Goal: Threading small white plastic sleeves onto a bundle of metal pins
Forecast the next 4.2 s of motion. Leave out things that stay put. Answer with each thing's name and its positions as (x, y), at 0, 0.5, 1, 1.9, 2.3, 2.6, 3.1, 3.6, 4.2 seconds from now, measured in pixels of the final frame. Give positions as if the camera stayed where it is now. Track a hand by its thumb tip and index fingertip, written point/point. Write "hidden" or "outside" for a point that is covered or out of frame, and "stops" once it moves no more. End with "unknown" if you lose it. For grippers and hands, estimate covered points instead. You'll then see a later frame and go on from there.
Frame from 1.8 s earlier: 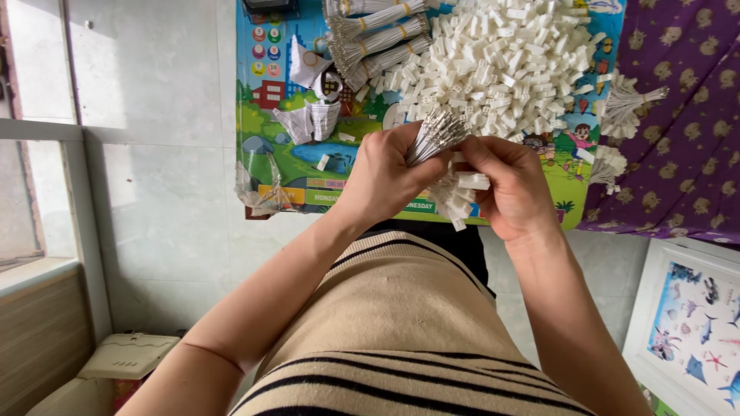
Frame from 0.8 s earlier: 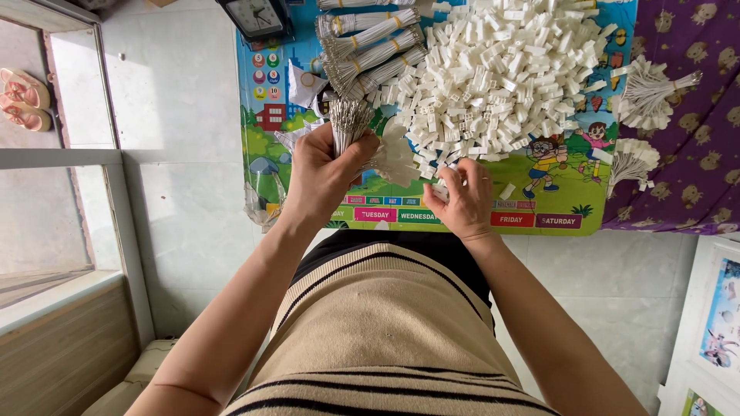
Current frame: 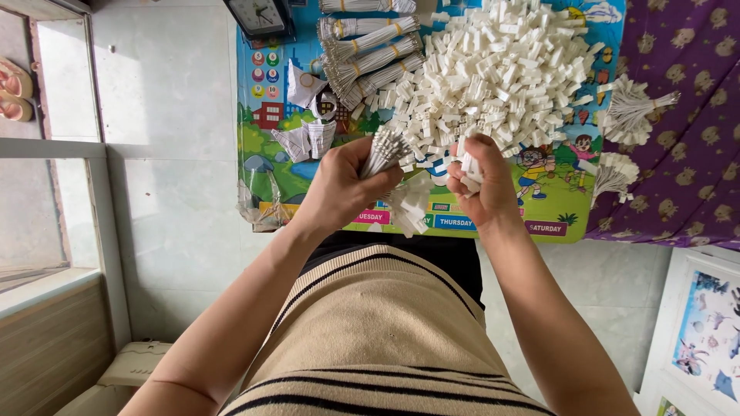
bundle of metal-tipped white wires: (379, 162) (391, 164) (394, 165) (398, 162) (397, 162) (403, 156) (399, 152) (408, 159) (404, 148)
handful of white plastic sleeves: (469, 165) (464, 163) (479, 173) (482, 168) (482, 167) (486, 155) (483, 152) (483, 156) (478, 172)
left hand: (400, 175)/(386, 178) (411, 179)/(394, 186) (415, 181)/(395, 185) (416, 184)/(388, 187) (413, 180)/(392, 186) (413, 175)/(396, 183) (410, 167)/(389, 173) (419, 173)/(393, 172) (421, 154)/(408, 161)
right hand: (468, 141)/(471, 142) (462, 146)/(452, 126) (448, 166)/(451, 153) (448, 173)/(458, 149) (444, 173)/(457, 147) (449, 173)/(459, 149) (456, 157)/(464, 139) (458, 162)/(464, 145) (452, 157)/(454, 142)

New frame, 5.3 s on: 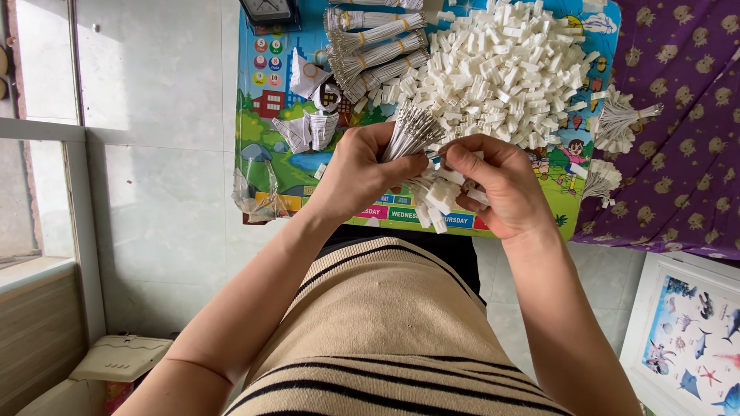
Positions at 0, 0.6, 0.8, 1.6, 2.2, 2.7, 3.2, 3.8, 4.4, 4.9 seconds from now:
bundle of metal-tipped white wires: (406, 143) (414, 156) (428, 170) (418, 145) (416, 141) (403, 143) (420, 151) (416, 141) (425, 140) (412, 124)
handful of white plastic sleeves: (472, 184) (478, 182) (481, 181) (491, 163) (489, 164) (476, 183) (496, 169) (496, 170) (493, 162) (496, 178)
left hand: (428, 161)/(414, 166) (427, 175)/(415, 182) (436, 197)/(426, 198) (427, 155)/(419, 165) (428, 151)/(416, 165) (435, 160)/(426, 164) (434, 177)/(433, 175) (436, 163)/(431, 168) (439, 157)/(426, 170) (431, 135)/(423, 145)
right hand: (448, 149)/(447, 152) (466, 148)/(462, 133) (467, 142)/(459, 129) (458, 152)/(463, 142) (474, 134)/(463, 129) (460, 144)/(447, 147) (496, 133)/(464, 120) (481, 144)/(490, 126) (472, 151)/(485, 143) (494, 130)/(472, 111)

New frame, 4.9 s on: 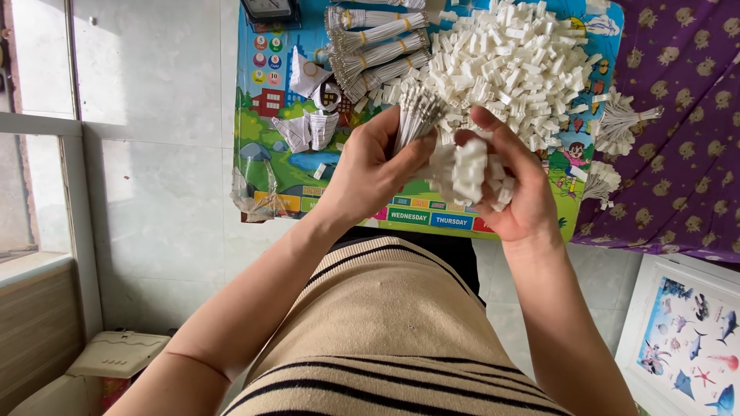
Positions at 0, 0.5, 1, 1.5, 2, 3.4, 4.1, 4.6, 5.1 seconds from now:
bundle of metal-tipped white wires: (414, 127) (424, 147) (425, 151) (436, 157) (429, 145) (418, 149) (418, 146) (426, 149) (413, 139)
handful of white plastic sleeves: (498, 183) (501, 177) (498, 185) (490, 190) (497, 198) (492, 196) (492, 187) (487, 189) (498, 187)
left hand: (434, 138)/(425, 149) (445, 167)/(427, 175) (439, 170)/(420, 175) (444, 174)/(420, 168) (443, 160)/(427, 169) (425, 167)/(407, 177) (428, 163)/(405, 173) (435, 165)/(410, 173) (426, 160)/(396, 175)
right hand: (497, 134)/(475, 114) (464, 154)/(461, 145) (486, 146)/(468, 149) (480, 136)/(462, 155) (471, 155)/(460, 166) (466, 161)/(459, 144) (458, 174)/(457, 159) (446, 173)/(451, 160) (477, 143)/(462, 130)

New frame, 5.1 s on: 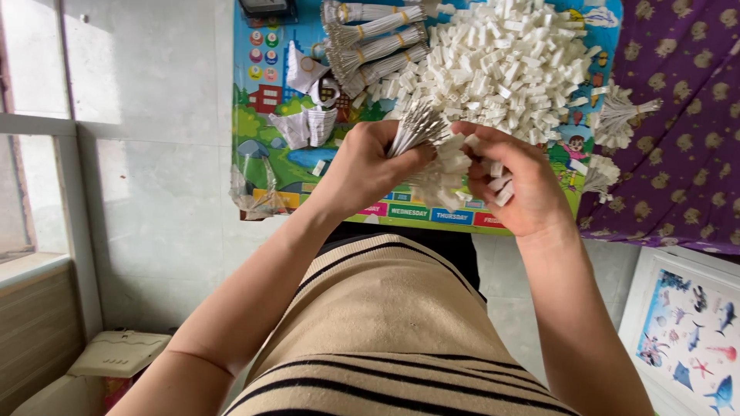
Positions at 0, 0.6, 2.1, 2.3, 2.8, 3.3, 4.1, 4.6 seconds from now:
bundle of metal-tipped white wires: (412, 135) (423, 146) (424, 146) (427, 152) (427, 152) (428, 157) (423, 137) (425, 150)
handful of white plastic sleeves: (498, 183) (497, 191) (502, 197) (501, 196) hidden hidden hidden (500, 181)
left hand: (426, 156)/(396, 172) (429, 164)/(400, 180) (435, 167)/(422, 171) (444, 175)/(422, 176) (441, 173)/(417, 174) (437, 179)/(411, 175) (437, 152)/(427, 159) (437, 174)/(423, 178)
right hand: (476, 138)/(461, 126) (476, 144)/(458, 149) (475, 155)/(465, 150) (473, 149)/(467, 145) (465, 168)/(458, 148) (455, 176)/(441, 156) (464, 152)/(460, 136) (485, 137)/(469, 112)

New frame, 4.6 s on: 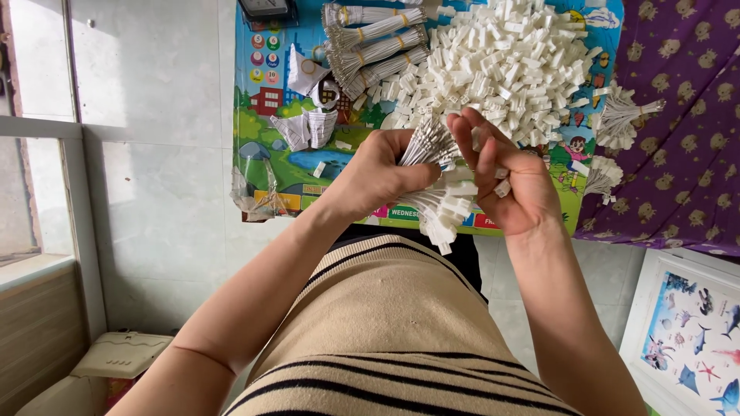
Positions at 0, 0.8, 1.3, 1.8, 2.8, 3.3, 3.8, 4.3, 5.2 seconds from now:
handful of white plastic sleeves: (501, 181) hidden hidden hidden hidden hidden hidden hidden (475, 154)
right hand: (485, 138)/(469, 113) (467, 144)/(459, 140) (470, 151)/(464, 148) (451, 151)/(453, 150) (460, 161)/(455, 160) (481, 153)/(472, 139) (477, 165)/(467, 152) (466, 158)/(461, 153) (476, 159)/(464, 129)

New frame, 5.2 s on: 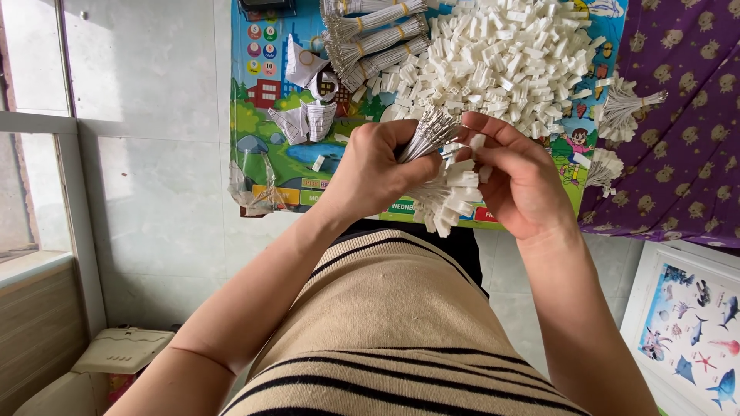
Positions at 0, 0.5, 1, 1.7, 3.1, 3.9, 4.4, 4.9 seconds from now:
handful of white plastic sleeves: (478, 146) (479, 138) (476, 137) (464, 139) hidden hidden hidden hidden
right hand: (479, 151)/(467, 120) (486, 139)/(471, 115) (486, 136)/(478, 118) (473, 143)/(468, 123) (484, 146)/(476, 130) (479, 151)/(476, 134) (480, 154)/(492, 110) (462, 170)/(495, 106)

